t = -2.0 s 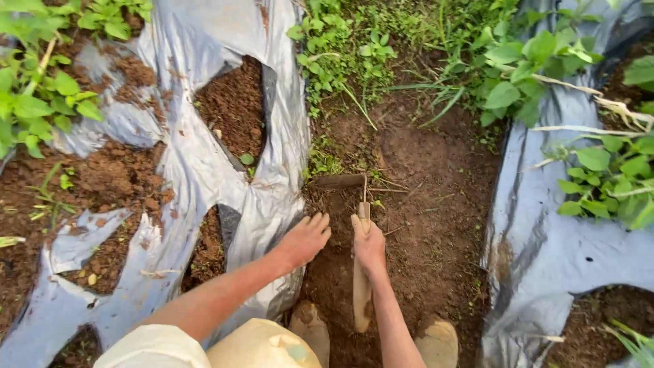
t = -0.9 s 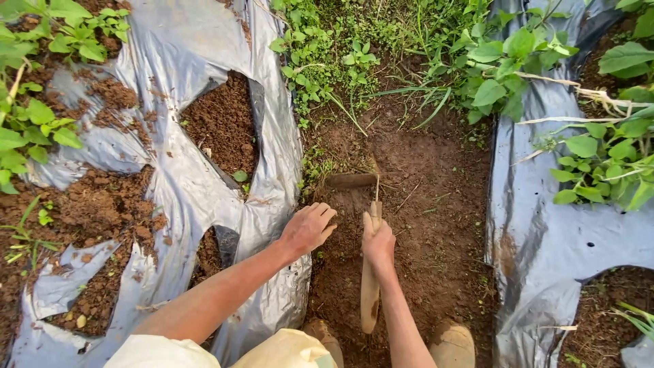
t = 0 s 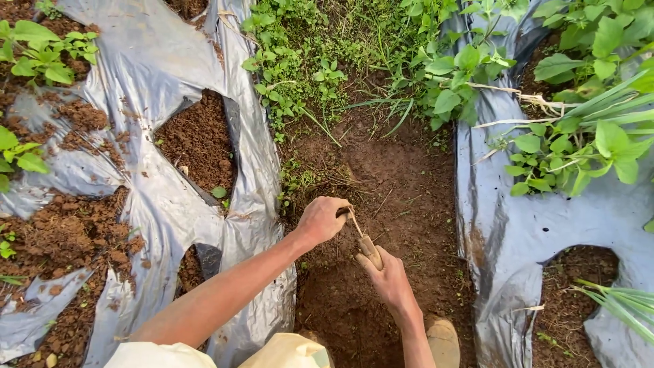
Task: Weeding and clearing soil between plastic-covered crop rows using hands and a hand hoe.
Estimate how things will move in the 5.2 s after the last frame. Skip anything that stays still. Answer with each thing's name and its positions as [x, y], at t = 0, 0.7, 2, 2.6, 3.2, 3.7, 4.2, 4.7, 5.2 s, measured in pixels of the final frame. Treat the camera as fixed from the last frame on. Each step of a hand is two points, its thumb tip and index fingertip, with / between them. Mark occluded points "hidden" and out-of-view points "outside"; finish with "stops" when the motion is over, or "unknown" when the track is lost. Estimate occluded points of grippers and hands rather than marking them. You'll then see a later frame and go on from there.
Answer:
hand hoe with wooden handle: [368, 248] [387, 243] [339, 241] [338, 225] [333, 179] [356, 195] [360, 185] [363, 191] [370, 190]
left hand: [351, 216]/[353, 210] [328, 225]/[325, 220] [296, 186]/[303, 177] [292, 200]/[291, 189] [290, 210]/[290, 197] [290, 210]/[295, 199] [287, 204]/[289, 198] [287, 213]/[288, 215] [295, 199]/[297, 209]
right hand: [357, 255]/[361, 242] [378, 252]/[381, 265] [328, 244]/[329, 261] [329, 229]/[330, 244] [325, 182]/[324, 196] [349, 198]/[344, 209] [352, 191]/[351, 203] [355, 199]/[360, 211] [360, 198]/[365, 211]

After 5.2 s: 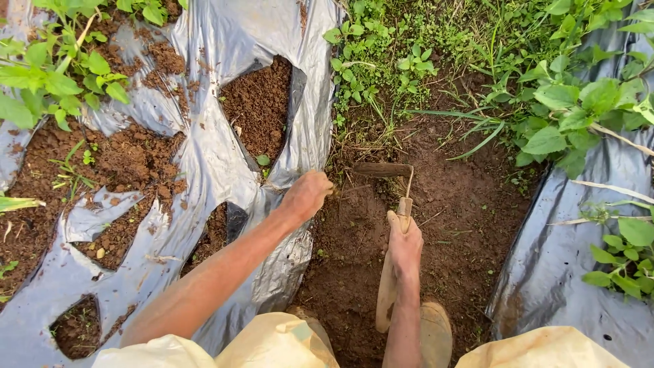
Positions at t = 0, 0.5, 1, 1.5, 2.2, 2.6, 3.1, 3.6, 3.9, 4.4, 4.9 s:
hand hoe with wooden handle: [405, 211] [422, 225] [409, 206] [395, 215] [398, 217] [418, 214] [427, 223] [413, 202] [443, 225] [432, 238] [426, 227]
left hand: [328, 191]/[327, 200] [335, 174]/[339, 159] [349, 191]/[356, 171] [363, 196]/[365, 155] [365, 187]/[363, 190] [352, 197]/[356, 188] [350, 178]/[354, 161] [358, 215]/[378, 207] [378, 226]/[391, 218] [367, 205]/[372, 194] [352, 205]/[362, 203]
right hand: [391, 215]/[391, 230] [406, 234]/[412, 248] [398, 208]/[396, 220] [384, 224]/[389, 237] [387, 228]/[390, 228] [404, 224]/[403, 233] [412, 236]/[414, 241] [400, 212]/[400, 219] [426, 231]/[425, 243] [420, 244]/[418, 253] [409, 231]/[407, 241]

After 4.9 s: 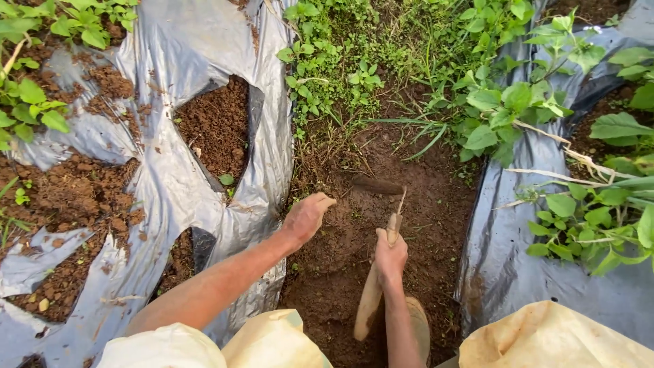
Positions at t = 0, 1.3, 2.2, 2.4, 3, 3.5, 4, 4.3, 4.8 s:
hand hoe with wooden handle: [393, 226] [349, 224] [348, 238] [341, 227] [339, 235] [354, 226] [386, 196] [438, 187] [459, 207]
left hand: [322, 215]/[331, 211] [291, 215]/[300, 201] [284, 228]/[288, 233] [283, 227]/[290, 232] [305, 211]/[303, 177] [324, 197]/[324, 194] [343, 162]/[345, 162] [327, 121]/[327, 130] [349, 172]/[347, 161]
right hand: [379, 232]/[378, 241] [338, 234]/[338, 244] [338, 249]/[338, 255] [329, 233]/[328, 240] [334, 247]/[337, 256] [346, 235]/[348, 241] [373, 211]/[373, 216] [418, 183]/[417, 193] [444, 201]/[446, 208]

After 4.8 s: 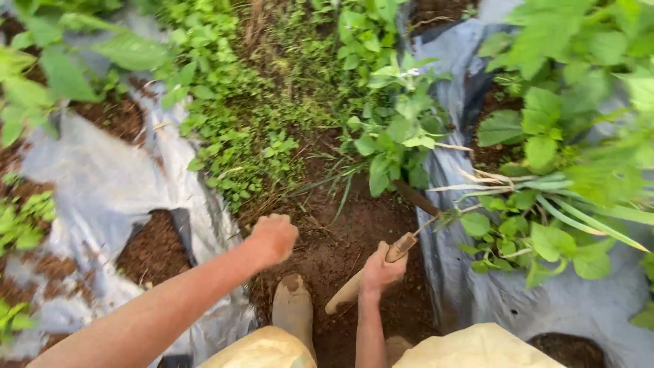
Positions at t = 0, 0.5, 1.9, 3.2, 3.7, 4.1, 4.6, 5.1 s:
hand hoe with wooden handle: [401, 246] [404, 248] [388, 220] [393, 222] [394, 232] [407, 228] [402, 226] [386, 220]
small leafy weed sprig: hidden hidden [329, 167] [330, 167] [327, 169] [316, 177] [271, 227] [276, 239]
left hand: [288, 251]/[285, 239] [391, 176]/[421, 169] [353, 188]/[375, 185] [353, 190]/[358, 193] [351, 190]/[355, 193] [333, 194]/[337, 202] [281, 228]/[285, 229] [362, 203]/[378, 204]
right hand: [384, 246]/[389, 251] [390, 243]/[391, 247] [373, 226]/[375, 233] [376, 230]/[376, 239] [378, 229]/[379, 238] [386, 230]/[387, 240] [379, 229]/[377, 235] [371, 225]/[368, 227]

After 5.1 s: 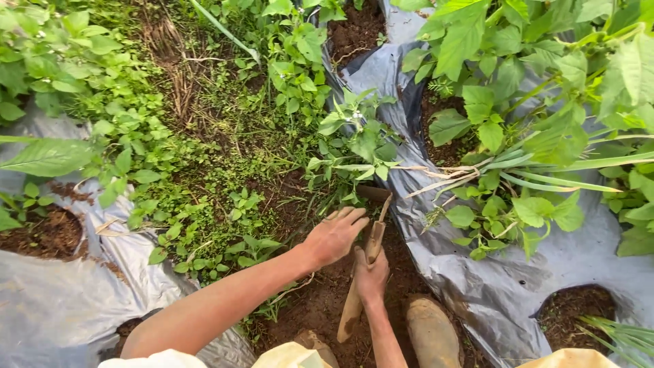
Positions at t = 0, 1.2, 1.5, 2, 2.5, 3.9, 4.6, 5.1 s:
hand hoe with wooden handle: [376, 237] [383, 232] [379, 231] [370, 234] [373, 235] [388, 226] [385, 226] [395, 220]
long pale onion leaf: [362, 167] [348, 180] [260, 284] [262, 280] [264, 272] stops
tall weed with white flowers: [357, 138] [357, 138] [357, 138] [357, 138] [354, 135] [327, 198] stops
left hand: [348, 229]/[363, 224] [338, 202]/[334, 200] [265, 286]/[252, 292] [347, 243]/[348, 240] [361, 204]/[382, 187] [354, 253]/[351, 203] [348, 257]/[343, 207] [349, 254]/[348, 201]
right hand: [363, 247]/[362, 249] [366, 240]/[370, 245] [361, 242]/[363, 249] [355, 246]/[352, 251] [357, 245]/[359, 250] [366, 226]/[369, 230] [367, 232]/[371, 238] [376, 226]/[379, 233]

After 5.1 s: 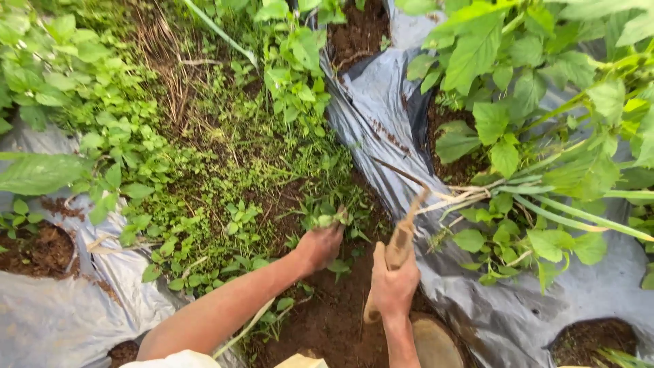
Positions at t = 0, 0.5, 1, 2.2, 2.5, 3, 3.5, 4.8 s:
hand hoe with wooden handle: [400, 241] [406, 244] [384, 235] [383, 245] [390, 250] [391, 253] [399, 252] [379, 255]
tall weed with white flowers: [325, 215] [327, 215] [325, 215] [319, 217] [317, 219] [313, 218] [315, 214] [305, 220]
left hand: [351, 272]/[350, 216] [333, 240]/[346, 219] [339, 252]/[343, 226] [343, 226]/[338, 219] [356, 236]/[360, 212] [349, 228]/[352, 209] [369, 211]/[363, 197] [340, 228]/[348, 221]
right hand: [379, 247]/[383, 255] [380, 245]/[389, 235] [368, 251]/[369, 256] [361, 252]/[364, 264] [370, 254]/[372, 266] [372, 254]/[376, 268] [380, 252]/[384, 269] [359, 259]/[362, 271]

